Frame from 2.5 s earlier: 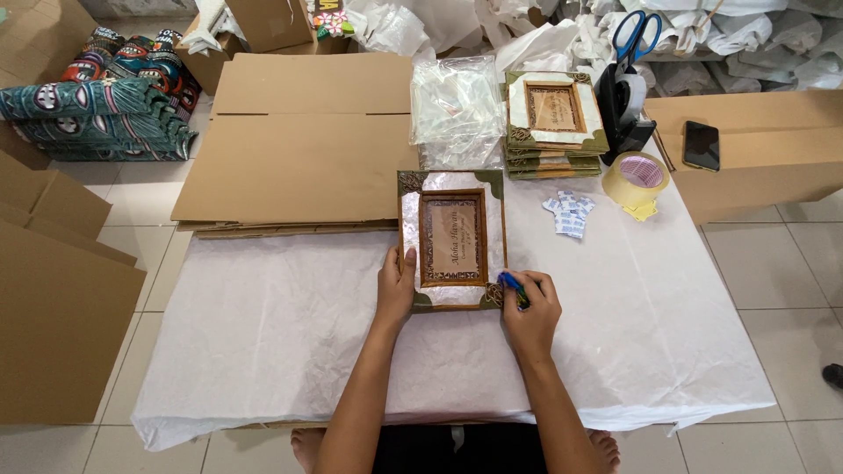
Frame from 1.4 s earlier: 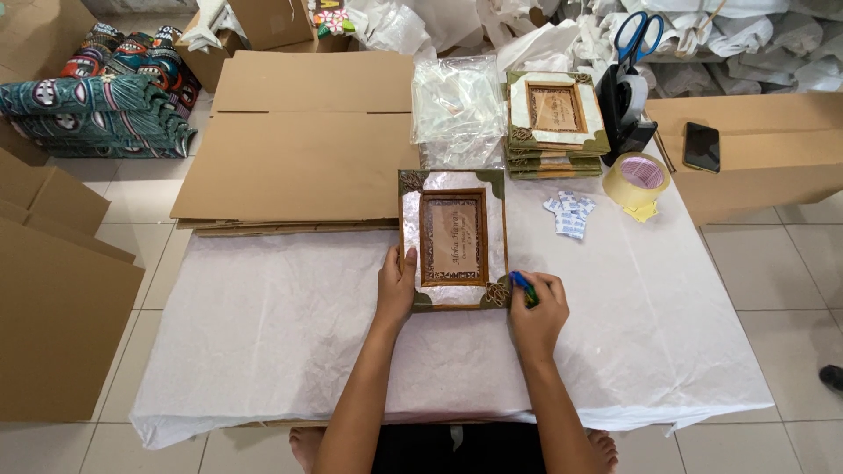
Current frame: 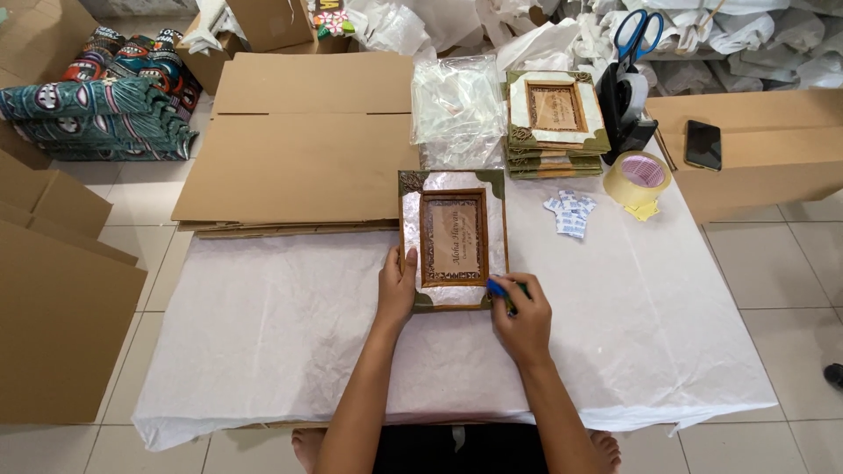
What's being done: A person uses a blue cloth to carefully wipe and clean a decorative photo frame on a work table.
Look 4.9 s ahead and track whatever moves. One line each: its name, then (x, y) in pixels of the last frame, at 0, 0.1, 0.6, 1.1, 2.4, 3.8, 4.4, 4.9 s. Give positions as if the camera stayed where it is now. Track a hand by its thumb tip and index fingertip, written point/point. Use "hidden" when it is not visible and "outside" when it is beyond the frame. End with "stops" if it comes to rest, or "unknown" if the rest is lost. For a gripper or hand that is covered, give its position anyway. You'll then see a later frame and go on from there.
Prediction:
small blue and green cleaning tool: (501, 291) (508, 288) (520, 285) (501, 292) (523, 284) (513, 284) (510, 284) (505, 290)
right hand: (499, 289)/(491, 278) (506, 284)/(502, 275) (517, 282)/(514, 272) (499, 288)/(493, 278) (524, 284)/(520, 273) (511, 283)/(507, 273) (509, 285)/(504, 274) (505, 287)/(495, 277)

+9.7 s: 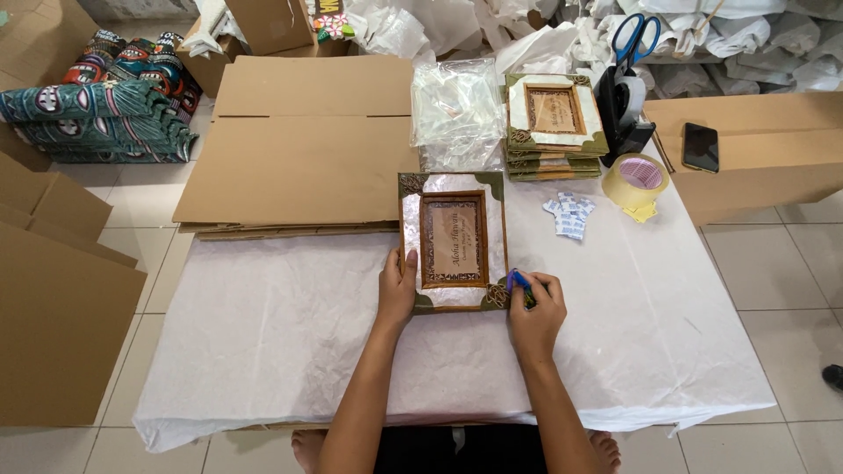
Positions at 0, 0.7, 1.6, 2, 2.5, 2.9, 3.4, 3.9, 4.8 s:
small blue and green cleaning tool: (520, 283) (511, 285) (509, 285) (520, 283) (506, 287) (510, 285) (515, 284) (501, 287) (512, 285)
right hand: (519, 284)/(517, 273) (511, 287)/(506, 274) (511, 287)/(506, 275) (522, 285)/(518, 273) (507, 287)/(502, 276) (512, 286)/(507, 276) (518, 286)/(514, 273) (503, 286)/(496, 277) (514, 287)/(509, 274)

